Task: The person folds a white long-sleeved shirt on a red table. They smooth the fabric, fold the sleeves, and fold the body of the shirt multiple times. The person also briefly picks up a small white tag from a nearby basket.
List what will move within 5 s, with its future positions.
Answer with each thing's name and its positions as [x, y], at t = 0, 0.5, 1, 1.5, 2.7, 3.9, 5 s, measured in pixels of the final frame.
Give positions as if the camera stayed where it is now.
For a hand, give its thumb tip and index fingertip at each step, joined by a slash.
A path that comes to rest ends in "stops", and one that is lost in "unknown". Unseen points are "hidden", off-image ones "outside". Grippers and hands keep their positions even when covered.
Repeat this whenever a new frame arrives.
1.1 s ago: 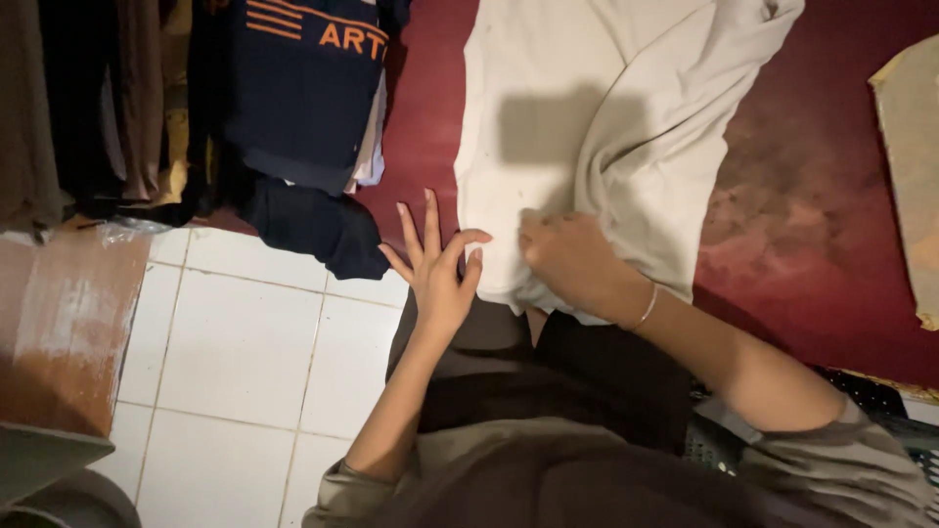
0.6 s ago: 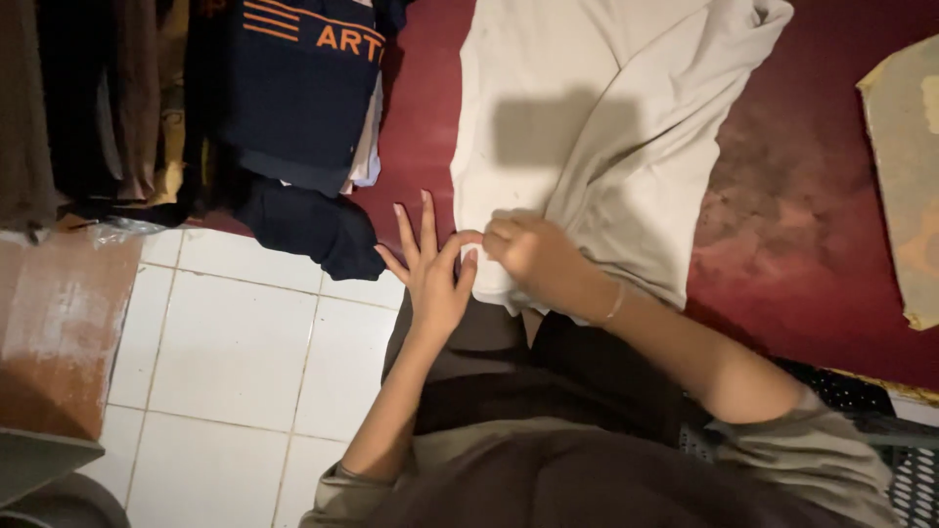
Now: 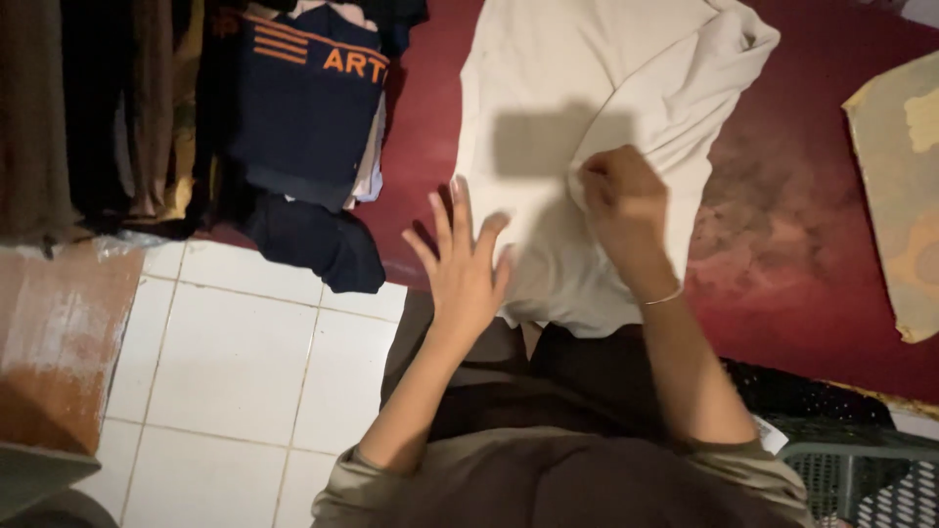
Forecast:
white long-sleeved shirt: [587, 154] [583, 149] [595, 147] [612, 167] outside [652, 205] [630, 220]
left hand: [504, 255]/[501, 219] [529, 266]/[485, 167] [536, 268]/[466, 171] [487, 275]/[449, 244] unknown
right hand: [582, 175]/[584, 170] [534, 201]/[539, 199] [784, 199]/[796, 195] outside/[936, 329] outside [864, 203]/[897, 170] [837, 134]/[875, 96]

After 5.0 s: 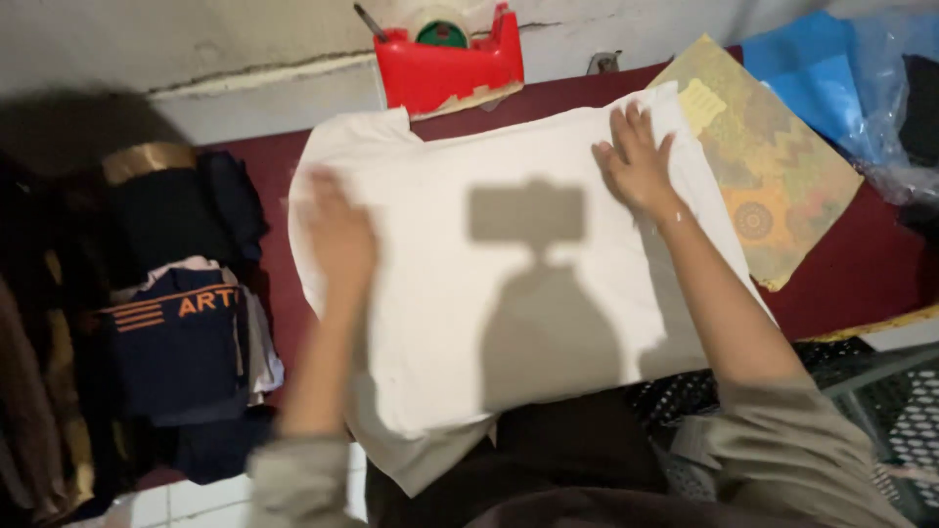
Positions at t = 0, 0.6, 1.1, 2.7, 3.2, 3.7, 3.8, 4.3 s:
white long-sleeved shirt: [514, 271] [504, 232] [534, 217] [534, 217] [534, 217] [534, 217] [534, 217] [532, 261]
small white paper tag: [693, 439] [693, 439] [763, 426] [775, 433] [746, 447] [741, 439] [758, 453] hidden
left hand: [373, 213]/[338, 175] [423, 298]/[370, 258] [426, 317]/[376, 280] unknown
right hand: [602, 151]/[611, 115] [728, 477]/[795, 431] [725, 446]/[752, 437] [732, 472]/[731, 438] [724, 476]/[707, 457] [706, 469]/[692, 455] [677, 471]/[668, 457] [776, 343]/[803, 349]

